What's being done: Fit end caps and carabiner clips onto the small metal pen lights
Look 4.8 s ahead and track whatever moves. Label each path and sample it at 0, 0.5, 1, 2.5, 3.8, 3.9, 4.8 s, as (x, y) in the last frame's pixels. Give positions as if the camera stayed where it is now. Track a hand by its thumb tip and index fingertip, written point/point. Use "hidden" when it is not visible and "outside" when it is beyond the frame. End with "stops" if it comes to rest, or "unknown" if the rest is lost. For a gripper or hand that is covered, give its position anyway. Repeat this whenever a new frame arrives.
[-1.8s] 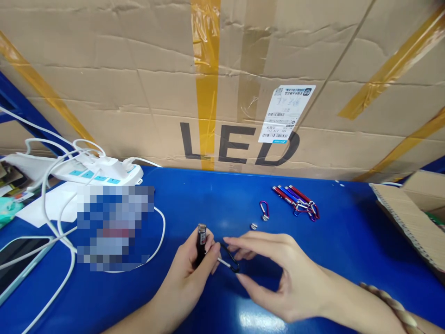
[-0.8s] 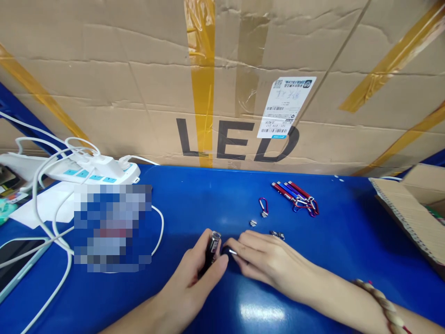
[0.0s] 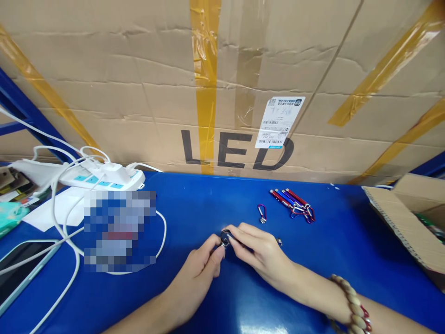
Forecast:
black carabiner clip with end cap: (226, 238) (234, 242) (243, 247) (242, 246) (241, 248) (241, 249) (236, 245)
left hand: (226, 243)/(222, 262) (224, 244)/(224, 248) (217, 246)/(224, 246) (229, 273)/(248, 259) unknown
right hand: (231, 241)/(221, 239) (229, 251)/(218, 223) (239, 254)/(229, 239) (299, 221)/(303, 193) (425, 203)/(419, 212) (421, 199)/(416, 205) (432, 215)/(425, 216)

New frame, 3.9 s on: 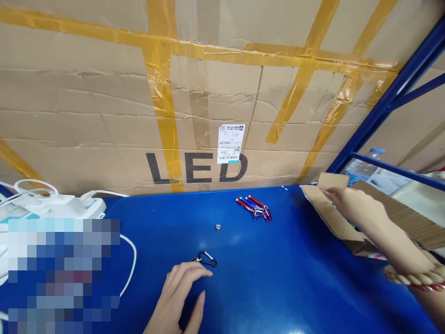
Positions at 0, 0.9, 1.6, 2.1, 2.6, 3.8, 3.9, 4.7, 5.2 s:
black pen light: (186, 263) (184, 267) (202, 249) (180, 250) (177, 249) (201, 244) (204, 239) (214, 236) (215, 240)
black carabiner clip with end cap: (207, 259) (207, 258) (219, 255) (199, 246) hidden (233, 253) hidden hidden hidden
red pen light with carabiner: (245, 206) (245, 206) (224, 208) (169, 242) hidden (162, 242) stops
blue pen light with carabiner: (248, 204) (248, 204) (227, 206) (172, 235) (170, 240) (165, 237) stops
purple pen light with carabiner: (253, 204) (253, 204) (213, 217) (172, 231) (166, 234) (168, 230) stops
red pen light with carabiner: (257, 202) (257, 202) (231, 201) (165, 229) (159, 232) stops
left hand: (198, 285)/(209, 272) (173, 274)/(179, 257) (184, 252)/(196, 246) (166, 257)/(171, 254) (168, 255)/(172, 250) (209, 239)/(212, 244) (207, 239)/(212, 233) (190, 232)/(205, 220) (190, 229)/(205, 222)
right hand: (326, 190)/(326, 195) (334, 200)/(331, 201) (229, 212)/(225, 199) (176, 240)/(161, 231) (184, 251)/(179, 244) (205, 241)/(213, 260) (204, 238)/(208, 257) (205, 240)/(200, 242) (203, 248)/(201, 247)

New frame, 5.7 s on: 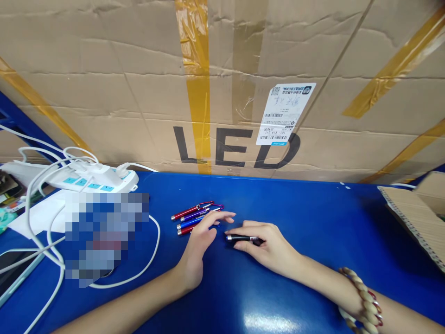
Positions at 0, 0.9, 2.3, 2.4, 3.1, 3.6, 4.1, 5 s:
black pen light: (243, 238) (242, 240) (240, 233) (243, 225) (268, 210) (286, 200) stops
red pen light with carabiner: (186, 230) (186, 230) (186, 230) (186, 230) (213, 234) (240, 242) stops
left hand: (219, 225)/(237, 217) (219, 223)/(237, 218) (222, 226)/(231, 225) (222, 229)/(231, 228) (199, 240)/(206, 238) (226, 234)/(232, 236) (230, 235)/(226, 229) (217, 223)/(220, 225)
right hand: (232, 243)/(223, 234) (231, 247)/(224, 241) (235, 235)/(226, 232) (241, 224)/(233, 222) (255, 214)/(251, 205) (236, 245)/(228, 240) (233, 243)/(219, 240) (228, 246)/(224, 246)

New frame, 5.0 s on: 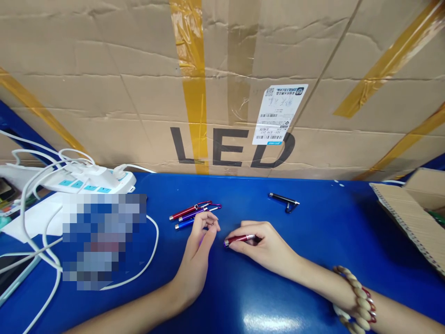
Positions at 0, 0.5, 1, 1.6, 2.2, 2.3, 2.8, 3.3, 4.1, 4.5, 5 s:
red pen light with carabiner: (239, 239) (236, 240) (236, 241) (238, 243) (233, 246) (231, 243) (273, 207) (286, 207) stops
blue pen light with carabiner: (186, 224) (186, 224) (186, 224) (186, 224) (186, 224) (186, 224) (203, 222) (239, 241) (246, 241) stops
left hand: (215, 222)/(218, 224) (213, 223)/(217, 224) (213, 222)/(217, 224) (214, 222)/(218, 225) (213, 223)/(218, 225) (212, 222)/(217, 221) (184, 227)/(191, 224) (227, 244)/(230, 242) (227, 238)/(233, 241) (217, 228)/(221, 226) (211, 224)/(214, 221)
right hand: (226, 244)/(222, 244) (227, 243)/(220, 241) (227, 244)/(218, 241) (225, 249)/(222, 247) (230, 237)/(218, 245) (231, 234)/(219, 241) (282, 211)/(280, 210) (236, 241)/(227, 238) (232, 242)/(224, 244) (229, 243)/(222, 242) (230, 239)/(228, 248)

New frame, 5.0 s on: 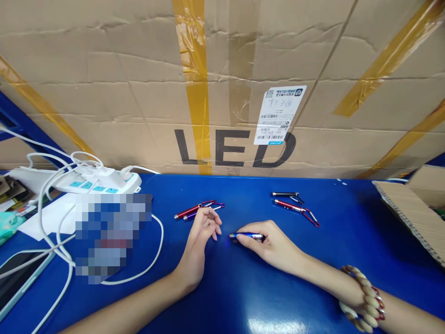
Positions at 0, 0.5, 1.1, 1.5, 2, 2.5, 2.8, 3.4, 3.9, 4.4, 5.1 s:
blue pen light with carabiner: (248, 236) (248, 237) (246, 238) (247, 239) (246, 237) (244, 235) (275, 213) (289, 210) stops
purple pen light with carabiner: (193, 215) (193, 215) (193, 215) (193, 215) (193, 215) (193, 215) (207, 213) (252, 250) (248, 238) (246, 237) (244, 240)
left hand: (216, 222)/(218, 218) (216, 222)/(218, 219) (217, 222)/(219, 220) (216, 221)/(219, 220) (216, 221)/(220, 222) (210, 225)/(222, 218) (192, 220)/(198, 210) (230, 238)/(235, 236) (228, 227)/(229, 225) (220, 219)/(224, 222) (220, 218)/(224, 222)
right hand: (234, 235)/(232, 245) (232, 239)/(233, 246) (233, 241)/(229, 244) (232, 243)/(230, 245) (234, 239)/(229, 244) (242, 231)/(238, 233) (283, 216)/(279, 212) (235, 248)/(225, 231) (238, 230)/(227, 234) (234, 235)/(227, 234) (233, 240)/(224, 234)

